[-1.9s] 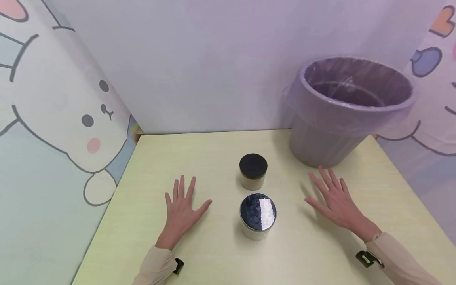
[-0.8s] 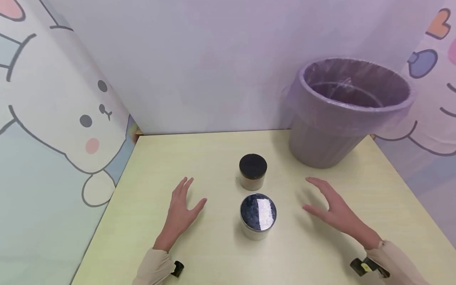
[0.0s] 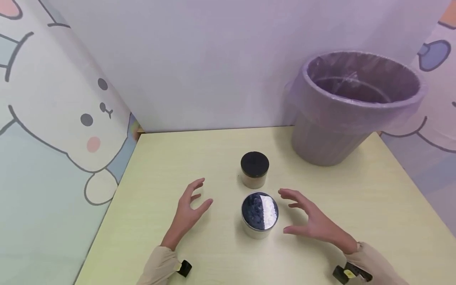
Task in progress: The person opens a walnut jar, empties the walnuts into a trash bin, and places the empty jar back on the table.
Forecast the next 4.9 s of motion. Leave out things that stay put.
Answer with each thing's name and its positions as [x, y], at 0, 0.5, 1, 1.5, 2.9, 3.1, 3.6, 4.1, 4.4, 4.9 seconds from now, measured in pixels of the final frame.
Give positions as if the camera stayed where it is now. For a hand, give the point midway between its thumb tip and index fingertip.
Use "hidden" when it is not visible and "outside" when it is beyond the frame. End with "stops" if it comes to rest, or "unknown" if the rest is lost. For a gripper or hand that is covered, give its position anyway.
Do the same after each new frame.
clear jar of walnuts: [259, 222] [259, 222] [259, 223] [262, 220] [264, 213] [264, 213] [265, 213] [263, 208] [264, 210] [265, 212]
black jar lid: [259, 211] [259, 211] [260, 211] [260, 209] [246, 214] [244, 213] [245, 213] [242, 206] [244, 209] [244, 213]
left hand: [207, 191] [214, 193] [219, 196] [225, 200] [253, 218] [252, 217] [251, 216] [247, 203] [250, 213] [249, 228]
right hand: [284, 212] [269, 219] [261, 222] [265, 218] [266, 216] [264, 217] [264, 219] [263, 212] [264, 214] [265, 217]

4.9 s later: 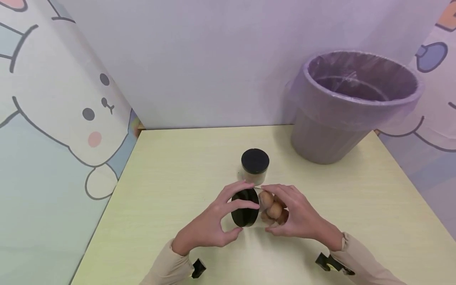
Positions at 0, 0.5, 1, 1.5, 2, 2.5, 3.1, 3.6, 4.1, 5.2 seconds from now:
left hand: [250, 221] [250, 208] [249, 213] [250, 215] [249, 211] [248, 220] [251, 214] [249, 217] [246, 223] [244, 214]

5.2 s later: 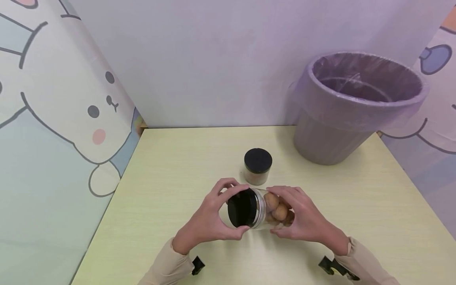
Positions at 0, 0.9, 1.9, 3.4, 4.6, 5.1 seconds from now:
clear jar of walnuts: [270, 208] [271, 207] [274, 205] [286, 196] [310, 185] [324, 177]
black jar lid: [242, 207] [231, 203] [221, 195] stops
left hand: [248, 212] [237, 205] [226, 196] [223, 194] [224, 177] [232, 157]
right hand: [271, 214] [274, 212] [280, 210] [292, 203] [317, 192] [333, 186]

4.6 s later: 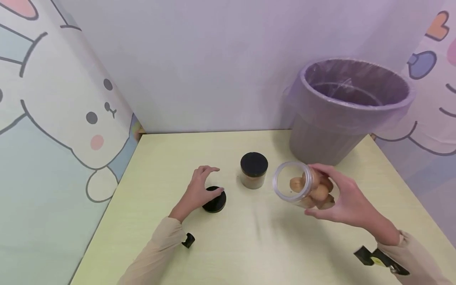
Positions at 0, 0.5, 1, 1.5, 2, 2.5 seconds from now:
clear jar of walnuts: [304, 186] [317, 179] [329, 171] [338, 165] [349, 159] [361, 154]
left hand: [221, 181] [228, 160] [237, 145] [248, 135] [256, 121] [268, 106]
right hand: [311, 193] [326, 187] [340, 181] [350, 175] [360, 168] [372, 164]

